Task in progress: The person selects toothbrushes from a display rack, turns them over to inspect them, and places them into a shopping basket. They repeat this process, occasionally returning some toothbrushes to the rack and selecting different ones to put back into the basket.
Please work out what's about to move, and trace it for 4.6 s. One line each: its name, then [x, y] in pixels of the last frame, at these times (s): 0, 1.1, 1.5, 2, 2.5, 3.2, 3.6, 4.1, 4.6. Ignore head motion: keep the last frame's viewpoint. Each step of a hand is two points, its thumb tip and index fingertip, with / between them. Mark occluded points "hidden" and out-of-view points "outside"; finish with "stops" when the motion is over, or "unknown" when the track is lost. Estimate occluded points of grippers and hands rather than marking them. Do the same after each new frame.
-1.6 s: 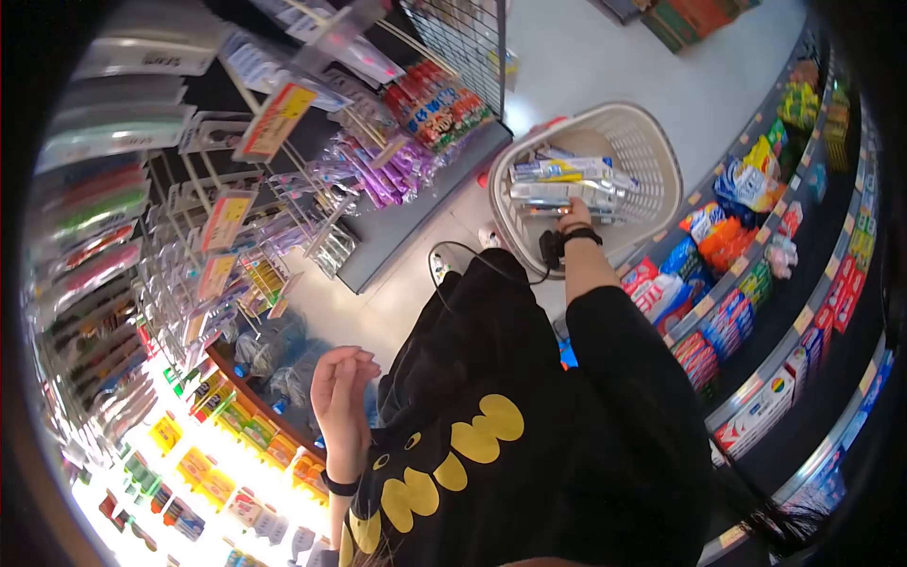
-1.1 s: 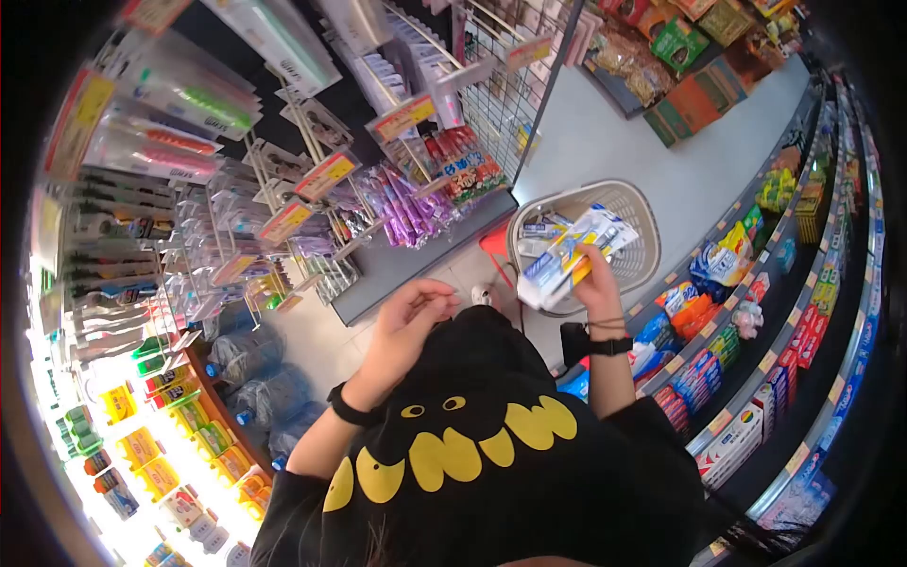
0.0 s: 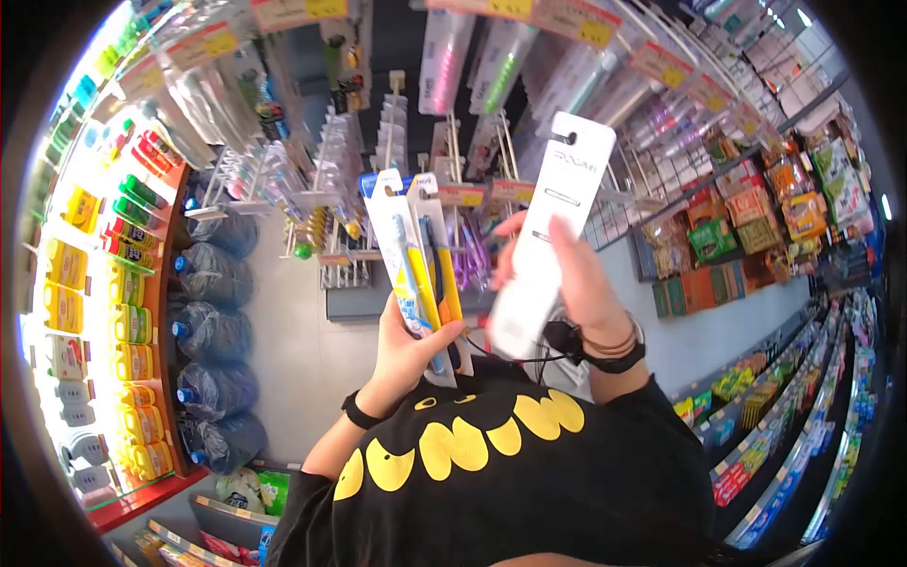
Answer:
black and orange toothbrush pack: [442, 272] [430, 291] [439, 285] [449, 284] [406, 167] [434, 143] [425, 158] [444, 117] hidden
light blue toothbrush pack: [407, 269] [394, 285] [405, 278] [413, 277] [346, 154] [313, 155] [323, 161] [324, 171] [330, 196]
left hand: [463, 327]/[436, 289] [449, 345]/[423, 308] [454, 339]/[430, 303] [467, 341]/[441, 301] [443, 254]/[396, 189] [460, 262]/[396, 184] [456, 266]/[397, 196] [454, 265]/[391, 199] [446, 286]/[395, 231]

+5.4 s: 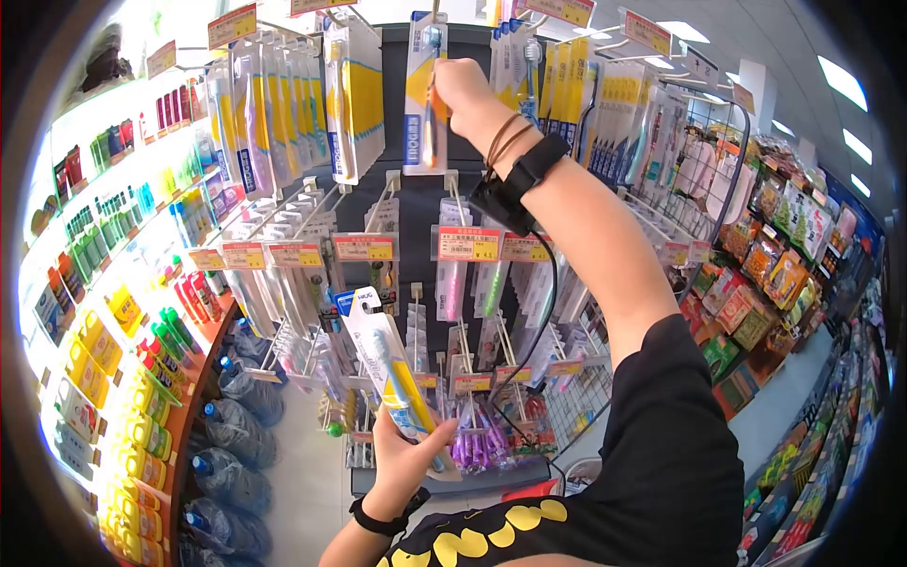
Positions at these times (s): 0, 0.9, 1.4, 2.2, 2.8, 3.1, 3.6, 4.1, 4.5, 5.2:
light blue toothbrush pack: [393, 376] [458, 343] [544, 135] [531, 109] [508, 125] [505, 102] [505, 102] [505, 102] [505, 102] hidden
pink toothbrush pack: hidden [430, 369] [453, 385] [453, 393] [428, 365] [428, 357] [494, 264] [522, 103] [532, 106] hidden
left hand: [453, 423]/[425, 401] [455, 411]/[441, 375] [451, 405]/[462, 390] [455, 413]/[461, 398] [459, 400]/[423, 376] [461, 396]/[426, 368] [498, 398]/[480, 363] [446, 445]/[438, 425] [424, 460]/[420, 448] [486, 464]/[489, 458]
right hand: [437, 59]/[424, 72] [458, 364]/[447, 333] [546, 116]/[532, 105] [527, 89]/[524, 93] [514, 101]/[520, 96] [497, 205]/[493, 159] [504, 238]/[490, 229] [515, 67]/[512, 70] [536, 84]/[542, 78] [689, 420]/[687, 416]

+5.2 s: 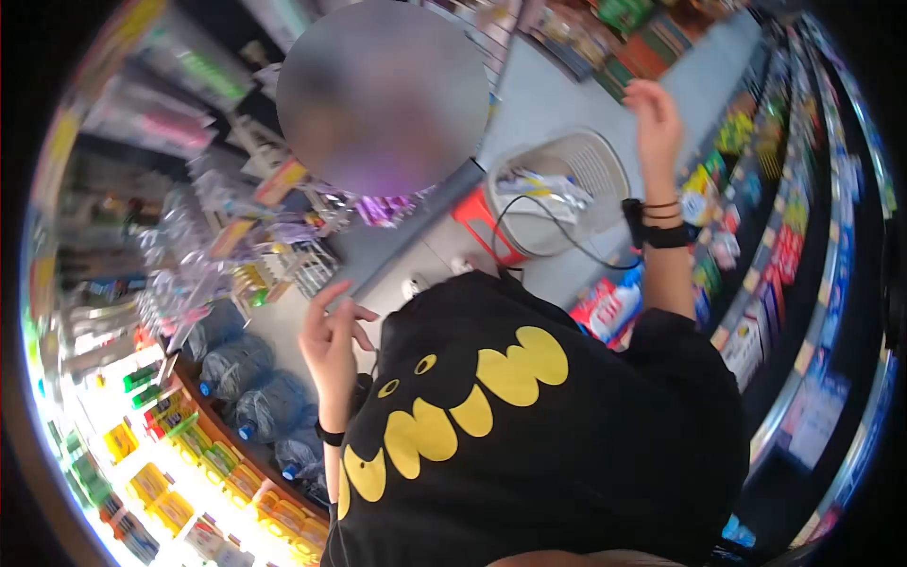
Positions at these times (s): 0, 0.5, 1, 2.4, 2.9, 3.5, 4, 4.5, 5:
blue white-bristled toothbrush pack: hidden hidden hidden hidden hidden [464, 257] [347, 318] [334, 281] [342, 272]
blue FROG toothbrush pack: hidden hidden hidden [560, 187] [582, 160] [409, 200] [292, 288] [320, 281] [324, 276]
teal toothbrush pack: hidden hidden hidden hidden hidden [362, 194] [260, 296] [283, 283] [287, 274]
left hand: [346, 304]/[348, 285] [407, 270]/[400, 253] [423, 286]/[416, 277] [465, 266]/[464, 256] [490, 207]/[491, 193] [452, 251]/[434, 219] [341, 310]/[317, 278] [347, 303]/[334, 275] [355, 300]/[343, 270]
right hand: [637, 97]/[630, 90] [568, 194]/[565, 197] [546, 188]/[555, 179] [579, 185]/[579, 193] [623, 141]/[619, 134] [401, 175]/[381, 143] [275, 279]/[252, 235] [313, 296]/[296, 236] [331, 284]/[320, 227]

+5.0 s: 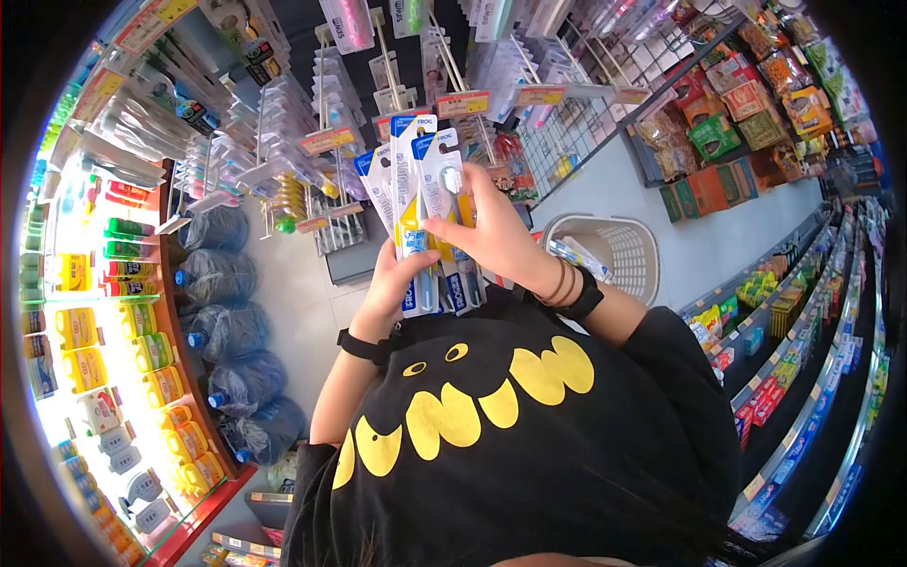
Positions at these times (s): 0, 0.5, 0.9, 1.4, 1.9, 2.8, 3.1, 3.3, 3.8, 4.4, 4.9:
blue white-bristled toothbrush pack: [453, 220] outside hidden hidden hidden hidden hidden hidden hidden hidden hidden
blue FROG toothbrush pack: [414, 220] [386, 215] [403, 211] [378, 217] [340, 185] [237, 38] outside hidden hidden hidden hidden
teal toothbrush pack: [381, 198] [348, 204] [352, 199] [332, 204] [290, 179] [192, 95] [229, 114] [220, 104] [177, 55] hidden hidden
left hand: [434, 254]/[431, 225] [414, 264]/[418, 247] [429, 266]/[428, 248] [406, 260]/[405, 247] [375, 241]/[376, 220] [322, 170]/[323, 99] [241, 147]/[285, 78] [224, 147]/[288, 85] [146, 88]/[212, 42] unknown
right hand: [432, 226]/[447, 174] outside unknown

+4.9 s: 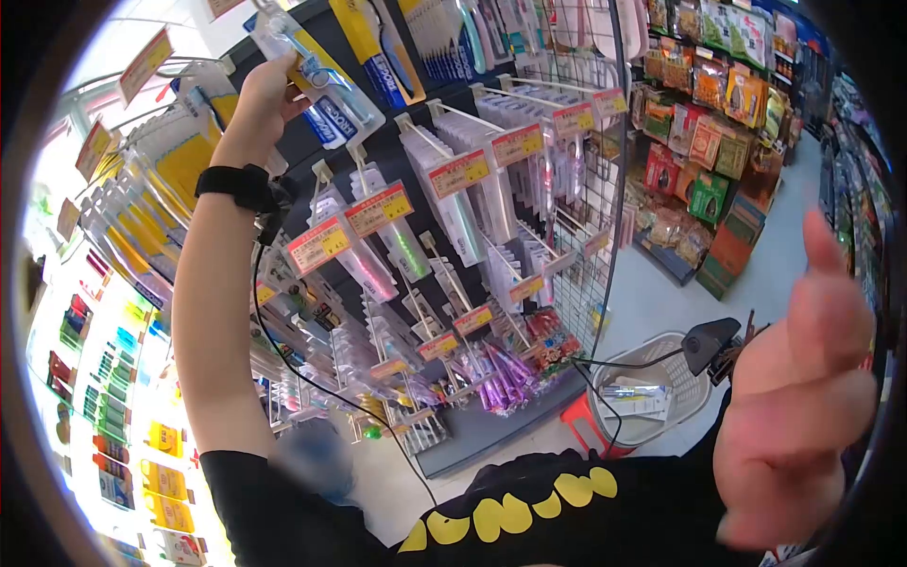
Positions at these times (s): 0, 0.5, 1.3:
left hand: [295, 51]/[306, 59] [294, 55]/[288, 57] [486, 493]/[486, 490]
right hand: [774, 483]/[768, 410] [683, 363]/[680, 362] [640, 396]/[635, 400]

